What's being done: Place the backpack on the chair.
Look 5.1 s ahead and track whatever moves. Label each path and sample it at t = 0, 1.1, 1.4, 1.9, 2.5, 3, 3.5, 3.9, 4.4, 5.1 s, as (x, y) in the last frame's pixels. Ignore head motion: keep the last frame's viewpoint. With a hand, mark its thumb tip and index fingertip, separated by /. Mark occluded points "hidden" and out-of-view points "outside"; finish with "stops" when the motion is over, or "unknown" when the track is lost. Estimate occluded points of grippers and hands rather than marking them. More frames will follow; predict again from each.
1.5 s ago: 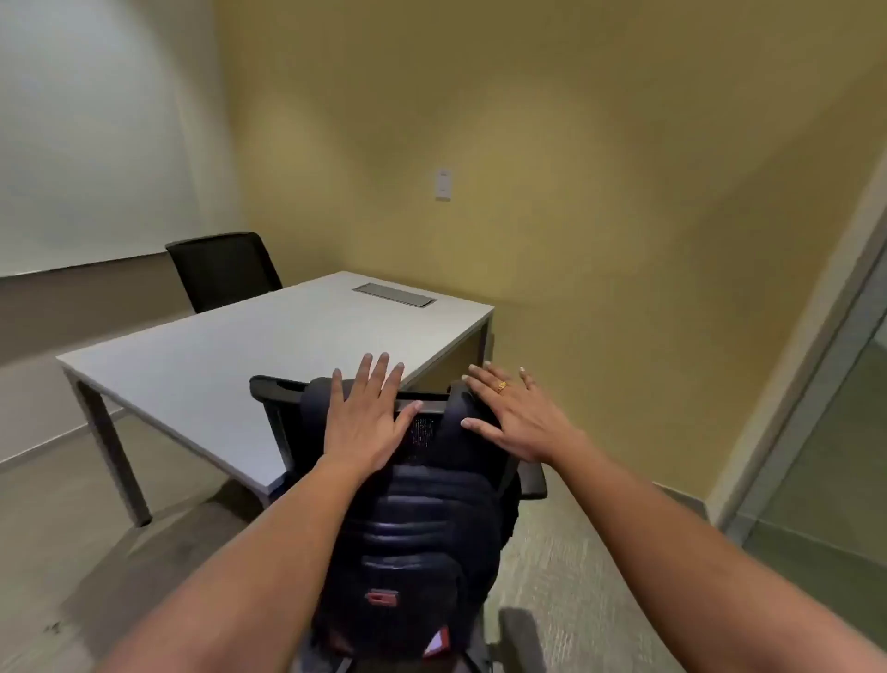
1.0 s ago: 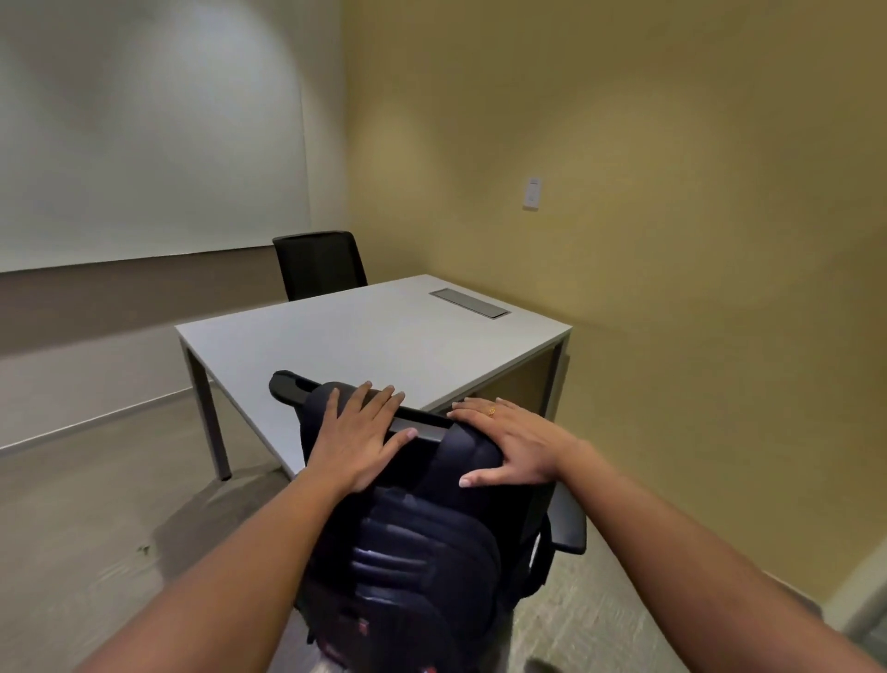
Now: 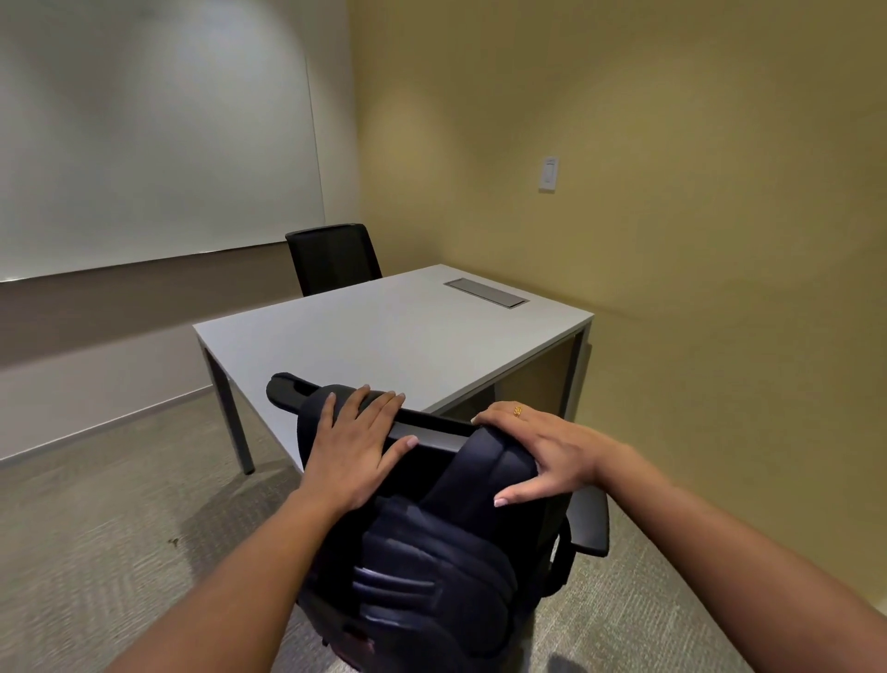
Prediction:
black backpack with red logo: (423, 576) (419, 577) (409, 582) (346, 583) (262, 567) (229, 598) (202, 637) (243, 651) (233, 614) (187, 571)
black mesh office chair: (423, 458) (430, 468) (412, 471) (340, 466) (175, 448) (41, 555) stops
left hand: (413, 434)/(399, 388) (413, 431)/(398, 397) (414, 439)/(402, 406) (299, 451)/(375, 406) (247, 431)/(304, 378) (223, 433)/(281, 371) (246, 543)/(345, 401) (347, 552)/(410, 419) (254, 506)/(361, 395) (203, 407)/(262, 381)
right hand: (493, 498)/(473, 418) (488, 501)/(543, 461) (480, 503)/(533, 457) (461, 521)/(523, 490) (370, 508)/(436, 483) (335, 474)/(407, 437) (338, 426)/(459, 359) (408, 432)/(557, 367) (365, 396)/(466, 329) (321, 382)/(420, 322)

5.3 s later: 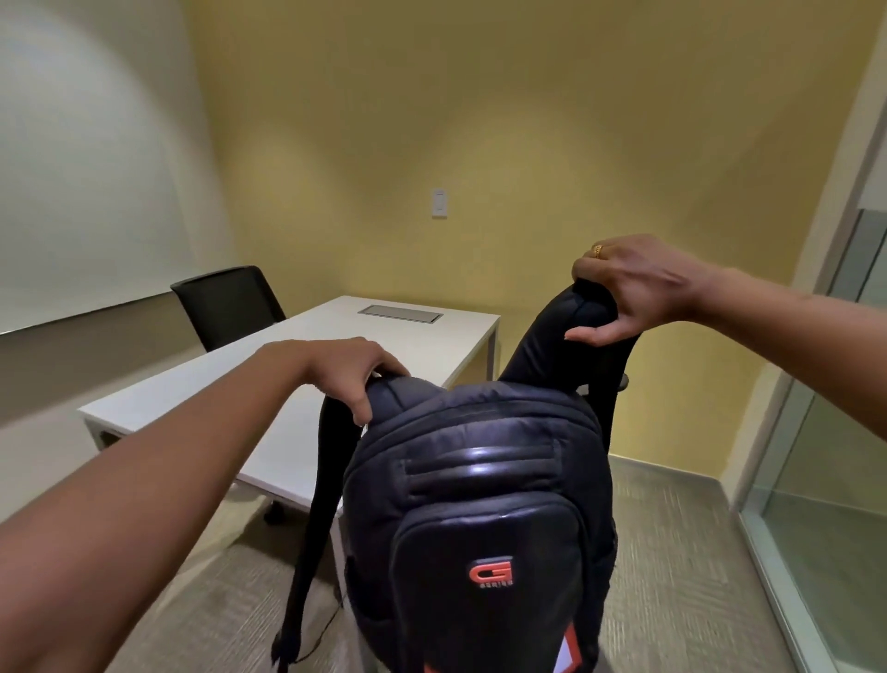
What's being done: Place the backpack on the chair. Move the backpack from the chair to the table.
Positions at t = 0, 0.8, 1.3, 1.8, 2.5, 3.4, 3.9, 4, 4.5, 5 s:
black backpack with red logo: (480, 527) (778, 506) (860, 461) (867, 416) (763, 329) (628, 270) (541, 256) (529, 255) (479, 252) (454, 261)
left hand: (364, 420)/(407, 386) (729, 423)/(719, 346) (862, 325)/(871, 297) outside (754, 274)/(743, 261) (617, 208)/(605, 204) (535, 197)/(525, 194) (522, 196)/(512, 192) (465, 199)/(456, 195) (437, 219)/(428, 214)
right hand: (564, 338)/(599, 288) (837, 283)/outside outside outside (785, 276)/(778, 254) (631, 209)/(623, 198) (546, 201)/(538, 191) (532, 200)/(525, 189) (472, 202)/(465, 193) (442, 221)/(436, 212)

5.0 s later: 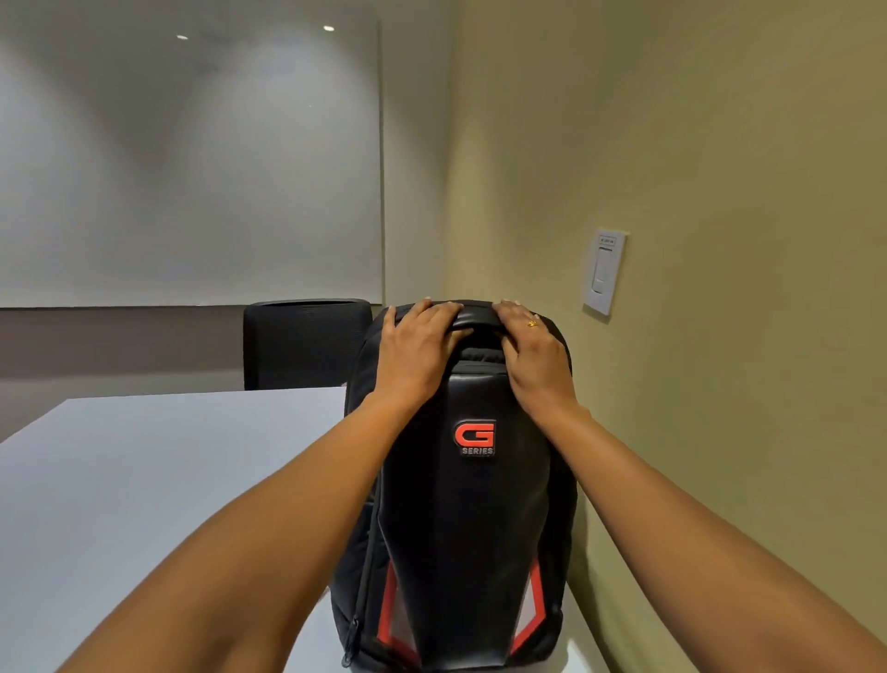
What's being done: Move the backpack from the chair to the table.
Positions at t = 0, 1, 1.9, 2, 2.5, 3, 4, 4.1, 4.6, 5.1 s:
black backpack with red logo: (457, 488) (429, 488) (405, 489) (404, 489) (423, 490) (502, 504) (549, 499) stops
left hand: (462, 326)/(454, 302) (421, 331)/(403, 303) (409, 331)/(423, 311) (418, 328)/(434, 312) (428, 326)/(454, 312) (534, 341)/(539, 331) (561, 392)/(545, 367) (570, 399)/(549, 366) (570, 430)/(544, 391) (515, 386)/(487, 335)
right hand: (506, 336)/(497, 300) (425, 370)/(463, 321) (376, 370)/(425, 322) (346, 379)/(418, 321) (361, 395)/(435, 322) (532, 417)/(533, 341) (638, 404)/(633, 348) (642, 407)/(645, 345) (592, 368)/(595, 342) (567, 396)/(592, 345)

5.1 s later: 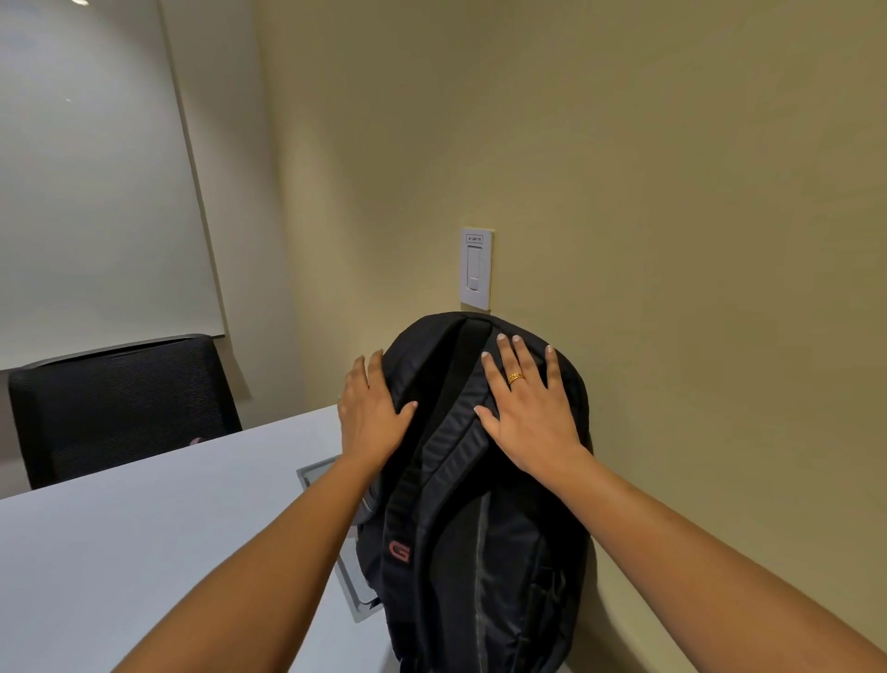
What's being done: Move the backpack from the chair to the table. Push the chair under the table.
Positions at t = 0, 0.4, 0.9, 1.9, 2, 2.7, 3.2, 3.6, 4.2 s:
black backpack with red logo: (475, 506) (476, 501) (479, 503) (478, 516) (478, 514) (475, 478) stops
left hand: (415, 399)/(375, 351) (417, 401)/(381, 354) (433, 433)/(389, 389) (412, 452)/(382, 409) (412, 460)/(383, 415) (374, 591)/(347, 524) outside unknown
right hand: (474, 398)/(486, 343) (483, 402)/(493, 347) (478, 402)/(491, 345) (459, 427)/(479, 369) (449, 439)/(471, 380) (402, 602)/(432, 514) outside unknown

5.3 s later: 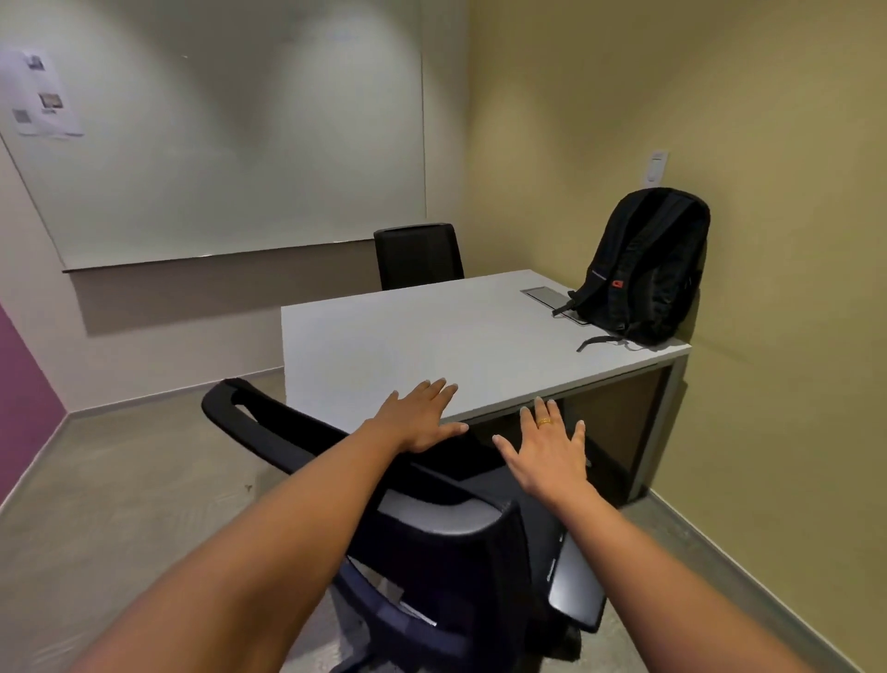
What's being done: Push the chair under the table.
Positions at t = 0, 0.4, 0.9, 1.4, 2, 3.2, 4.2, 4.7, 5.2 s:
black mesh office chair: (437, 569) (437, 569) (437, 569) (426, 533) (457, 519) (501, 489) (507, 491) (531, 486) (566, 468)
left hand: (466, 422)/(454, 378) (380, 415)/(383, 369) (350, 434)/(354, 384) (369, 427)/(370, 377) (444, 406)/(431, 360) (659, 360)/(600, 334) (633, 388)/(556, 365) (669, 381)/(589, 370) (690, 361)/(619, 331)
right hand: (495, 429)/(525, 399) (426, 401)/(471, 370) (363, 435)/(415, 395) (384, 428)/(432, 388) (452, 403)/(494, 361) (618, 365)/(598, 350) (650, 391)/(655, 392) (662, 371)/(687, 387) (670, 349)/(652, 319)

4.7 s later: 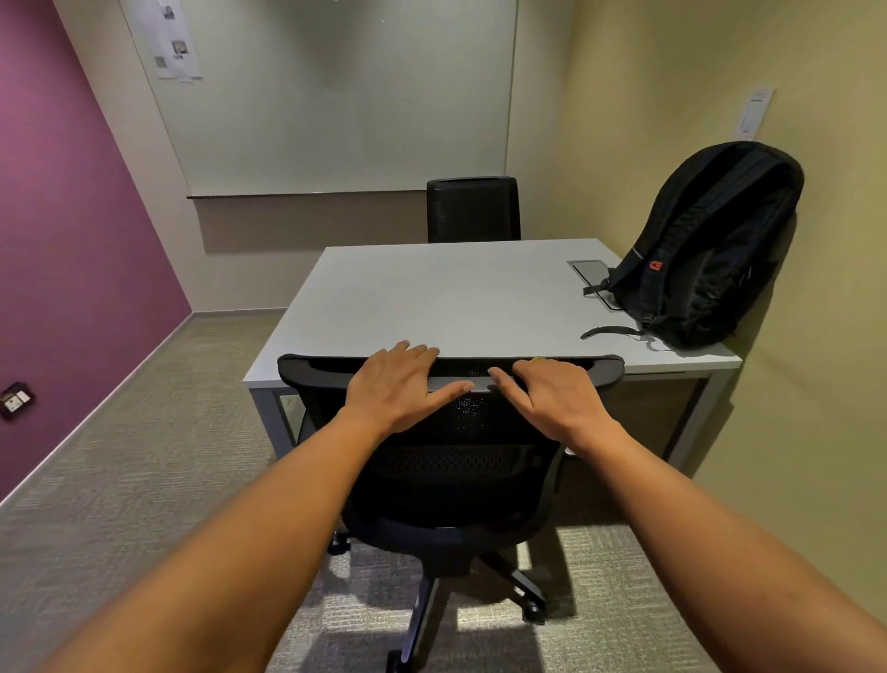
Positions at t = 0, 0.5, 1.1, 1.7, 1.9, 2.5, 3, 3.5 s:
black mesh office chair: (448, 465) (507, 453) (543, 424) (546, 384) (561, 373) (563, 373) (555, 368) (546, 363)
left hand: (472, 381)/(432, 352) (532, 365)/(493, 315) (573, 339)/(526, 296) (576, 303)/(534, 271) (588, 295)/(544, 268) (583, 290)/(534, 268) (573, 288)/(530, 264) (563, 284)/(524, 264)
right hand: (491, 368)/(529, 395) (533, 346)/(543, 307) (571, 322)/(570, 291) (575, 294)/(576, 267) (585, 288)/(583, 261) (575, 289)/(576, 258) (567, 286)/(569, 260) (557, 283)/(562, 257)

